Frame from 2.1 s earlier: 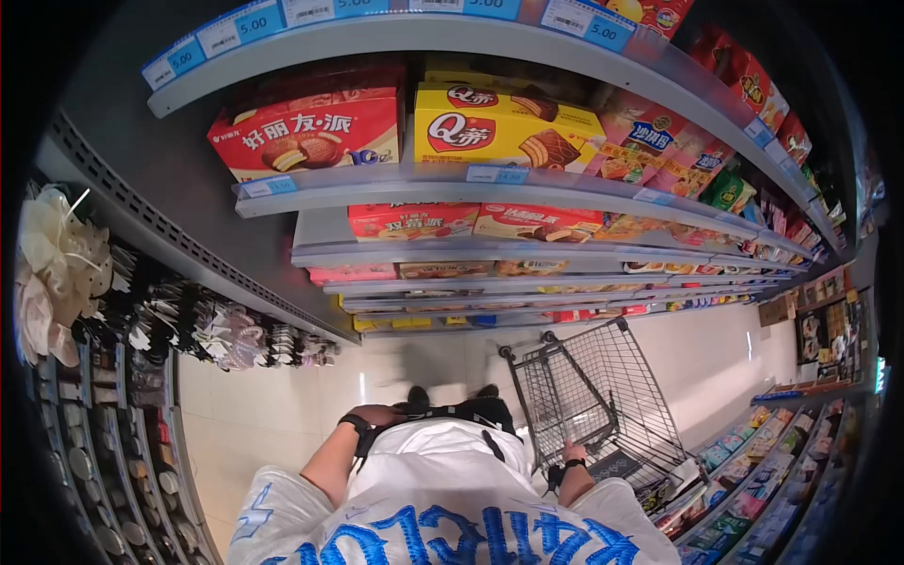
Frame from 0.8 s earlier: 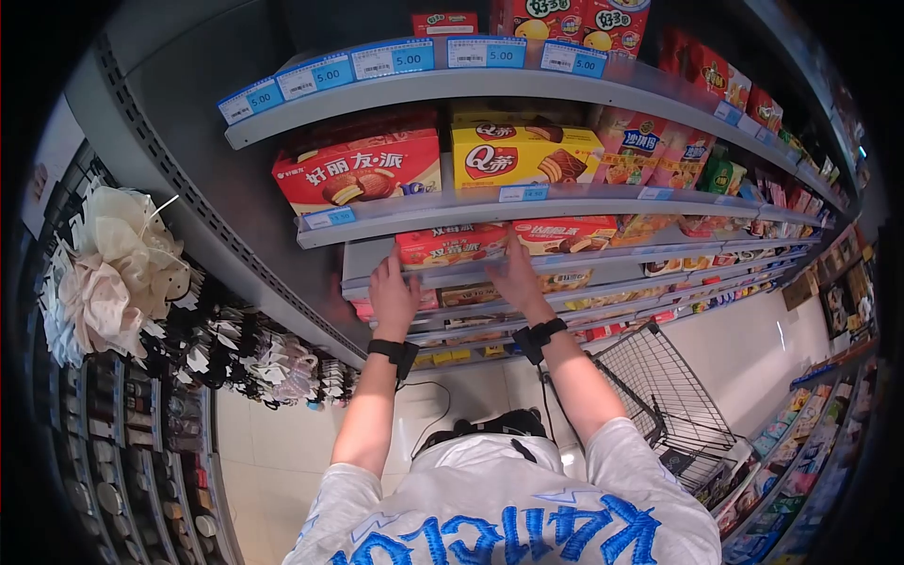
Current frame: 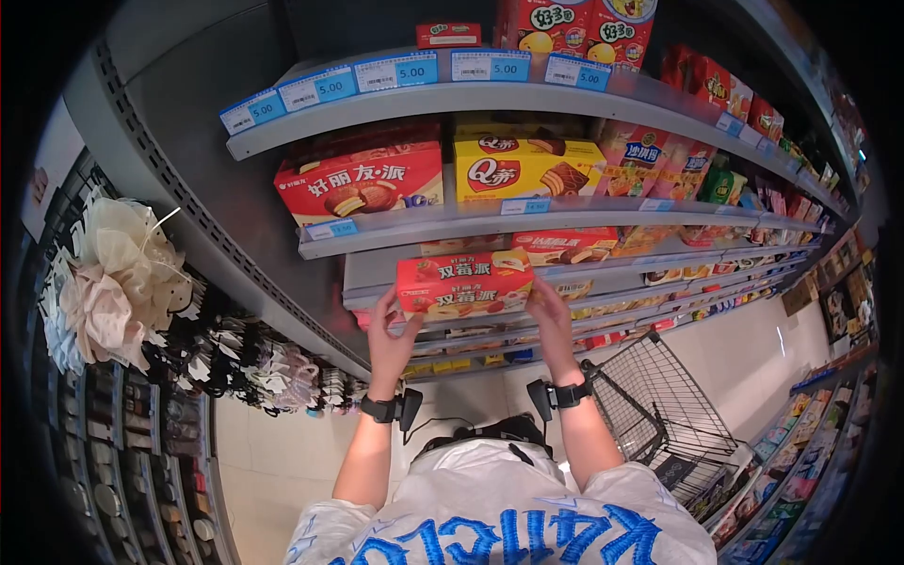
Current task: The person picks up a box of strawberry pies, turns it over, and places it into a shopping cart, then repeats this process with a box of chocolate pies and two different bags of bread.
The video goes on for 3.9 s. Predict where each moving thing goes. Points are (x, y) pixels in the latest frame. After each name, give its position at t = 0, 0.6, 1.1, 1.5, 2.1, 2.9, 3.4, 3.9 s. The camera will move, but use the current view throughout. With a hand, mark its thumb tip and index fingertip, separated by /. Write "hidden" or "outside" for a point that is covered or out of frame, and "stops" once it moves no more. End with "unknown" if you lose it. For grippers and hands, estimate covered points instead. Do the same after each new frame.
red strawberry pie box: (465, 284) (476, 323) (484, 336) (486, 349) (487, 361) (483, 332) (478, 339) (467, 349)
left hand: (422, 317)/(400, 287) (427, 356)/(400, 306) (472, 387)/(440, 311) (479, 392)/(447, 319) (499, 417)/(431, 330) (460, 376)/(392, 328) (459, 379)/(426, 341) (466, 378)/(444, 338)
right hand: (527, 307)/(534, 279) (549, 332)/(554, 296) (534, 339)/(548, 302) (542, 341)/(541, 309) (506, 360)/(477, 363) (547, 355)/(556, 333) (541, 353)/(553, 327) (556, 353)/(552, 331)

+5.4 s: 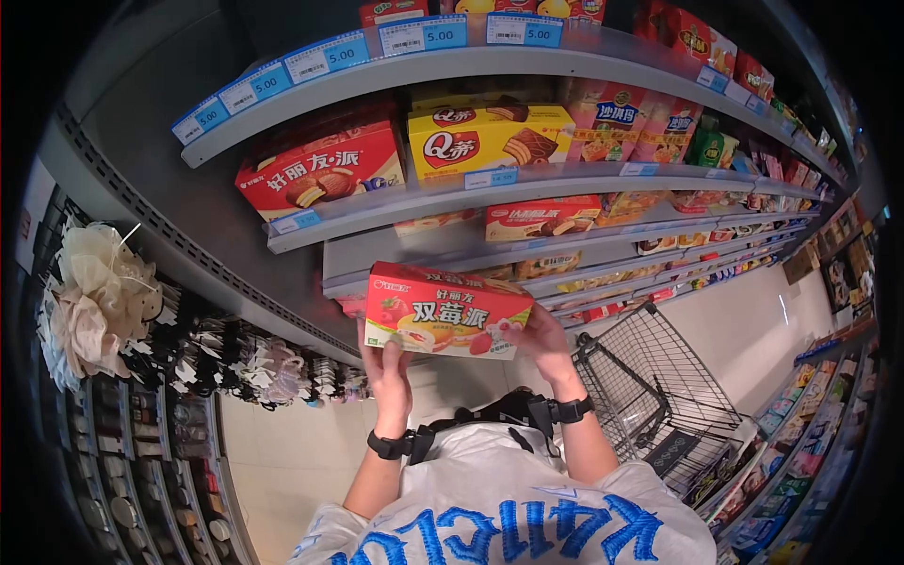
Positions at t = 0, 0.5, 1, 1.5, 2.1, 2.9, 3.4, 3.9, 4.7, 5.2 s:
red strawberry pie box: (446, 312) (457, 317) (465, 324) (451, 329) (455, 345) (517, 333) (636, 355) (683, 396) (625, 432) (618, 436)
left hand: (386, 340)/(371, 320) (379, 338)/(388, 328) (392, 362)/(388, 324) (374, 356)/(372, 324) (372, 347)/(396, 349) (457, 366)/(437, 321) (599, 380)/(582, 338) (672, 395)/(663, 369) (633, 413)/(615, 415) (630, 417)/(613, 424)
right hand: (506, 335)/(512, 298) (530, 319)/(528, 300) (547, 338)/(545, 292) (543, 337)/(533, 300) (533, 317)/(526, 327) (578, 334)/(577, 320) (674, 351)/(668, 344) (698, 408)/(689, 410) (630, 443)/(624, 453) (615, 451)/(612, 456)

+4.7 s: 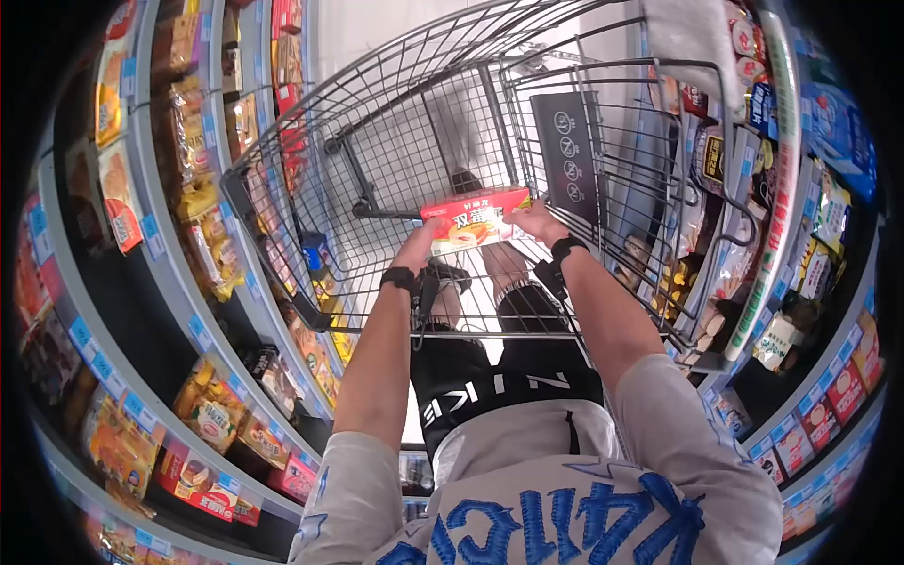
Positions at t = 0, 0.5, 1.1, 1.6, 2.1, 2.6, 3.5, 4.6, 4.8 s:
red and cream chocolate pie box: (209, 487) (209, 487) (209, 487) (209, 487) (209, 487) (207, 488) (255, 537) (268, 544) (277, 553)
left hand: (441, 217)/(438, 224) (452, 208)/(457, 217) (309, 317)/(289, 296) (302, 479)/(285, 457) (263, 538)/(255, 525) (243, 519)/(234, 515) outside outside/(289, 563) outside
right hand: (501, 222)/(520, 211) (508, 221)/(518, 216) (444, 228)/(453, 222) (386, 368)/(382, 323) (233, 484)/(219, 464) (209, 506)/(177, 488) (244, 550)/(218, 535) outside/(237, 547) outside/(244, 546)

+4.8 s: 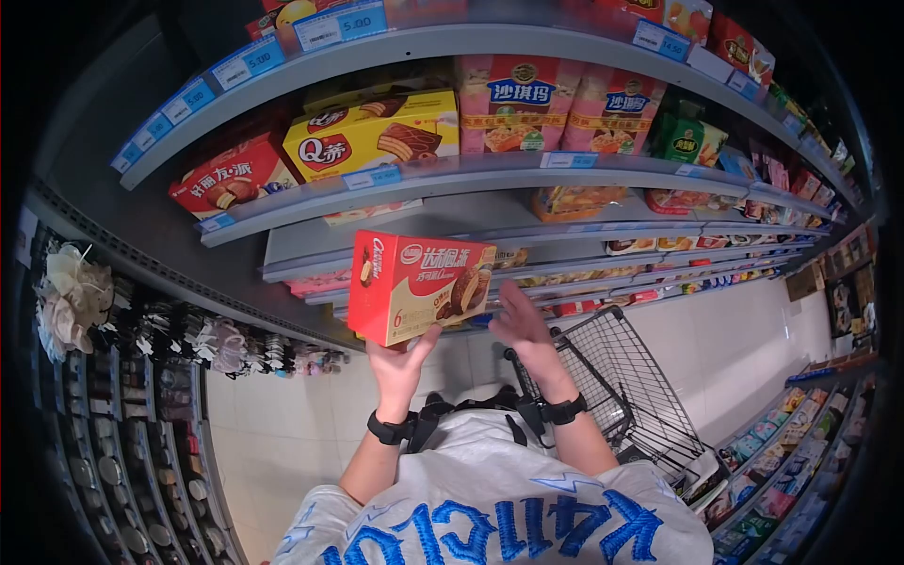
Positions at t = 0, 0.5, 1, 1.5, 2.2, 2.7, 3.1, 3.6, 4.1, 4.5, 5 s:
red and cream chocolate pie box: (421, 288) (474, 277) (495, 275) (492, 283) (466, 297) (492, 306) (476, 304) (450, 307) (467, 309) (452, 304) (450, 305)
left hand: (432, 330)/(409, 306) (484, 351)/(442, 307) (486, 367)/(455, 313) (418, 333)/(418, 309) (424, 361)/(393, 295) (462, 395)/(449, 323) (425, 368)/(418, 308) (424, 342)/(382, 302) (495, 366)/(452, 309) (401, 328)/(364, 305) (364, 339)/(374, 324)
right hand: (496, 323)/(510, 280) (457, 357)/(471, 308) (478, 334)/(491, 304) (524, 311)/(498, 298) (539, 298)/(513, 294) (524, 311)/(489, 310) (540, 303)/(511, 299) (493, 327)/(517, 294) (450, 355)/(462, 325) (486, 341)/(491, 304) (516, 321)/(497, 291)

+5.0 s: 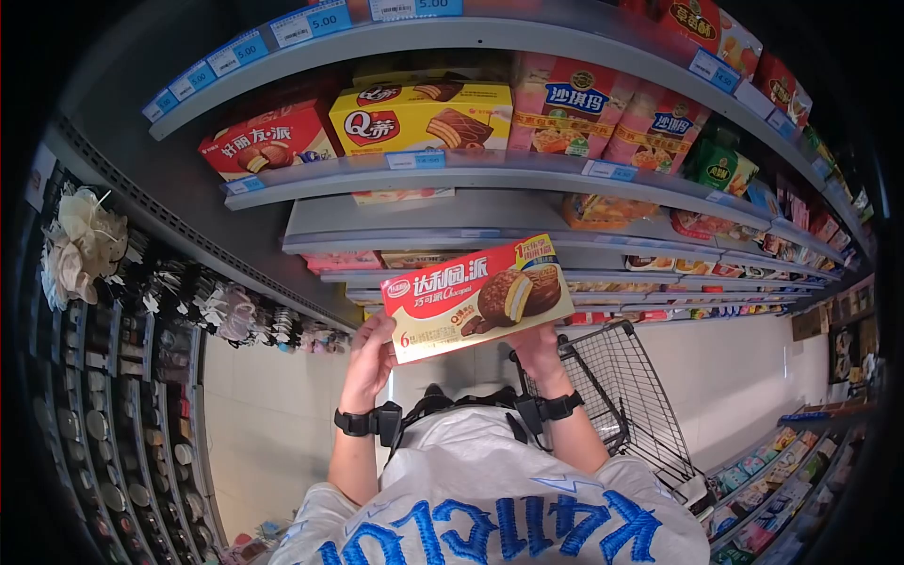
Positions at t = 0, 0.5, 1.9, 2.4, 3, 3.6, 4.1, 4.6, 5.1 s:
red and cream chocolate pie box: (476, 298) (476, 305) (440, 323) (442, 339) (542, 362) (653, 411) (644, 440) (601, 434) (586, 438)
left hand: (386, 321)/(397, 308) (398, 343)/(390, 292) (350, 310)/(378, 328) (359, 313)/(381, 345) (478, 307)/(487, 322) (647, 383)/(641, 362) (651, 413)/(649, 405) (612, 411)/(610, 405) (594, 419)/(591, 410)
right hand: (541, 322)/(524, 289) (542, 328)/(538, 295) (520, 332)/(513, 326) (511, 359)/(511, 358) (594, 409)/(598, 396) (672, 455)/(671, 445) (649, 474)/(648, 471) (602, 462)/(597, 462) (581, 456)/(581, 461)

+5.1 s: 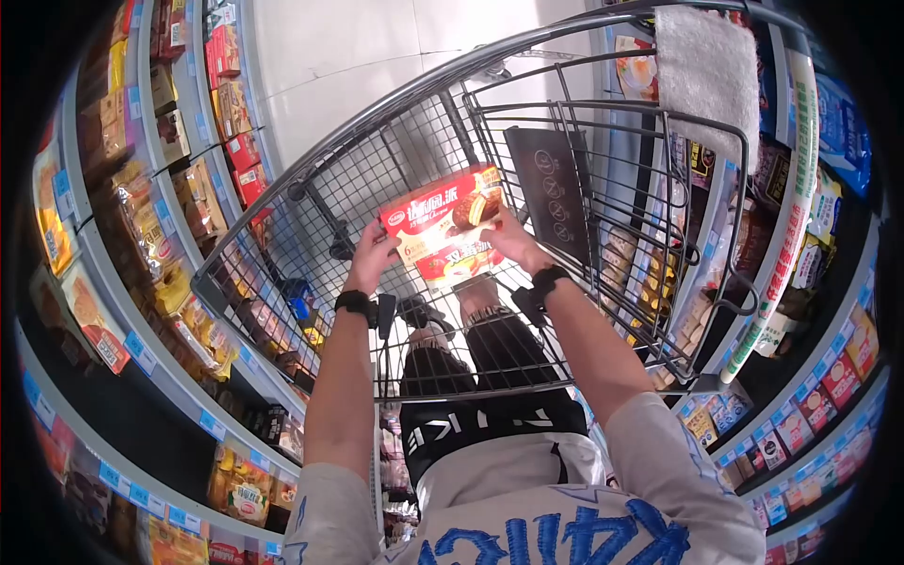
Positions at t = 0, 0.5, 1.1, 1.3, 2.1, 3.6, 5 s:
metal wire shopping cart: (480, 219) (480, 219) (480, 219) (480, 219) (432, 225) (360, 59) hidden
left hand: (398, 239)/(385, 217) (397, 253)/(374, 211) (353, 322)/(339, 297) (355, 389)/(338, 361) (401, 519)/(384, 508) (342, 548)/(320, 522) outside
right hand: (479, 235)/(492, 205) (476, 242)/(504, 206) (434, 272)/(450, 241) (389, 410)/(388, 364) (437, 409)/(436, 392) (391, 280)/(427, 211) outside/(153, 564)

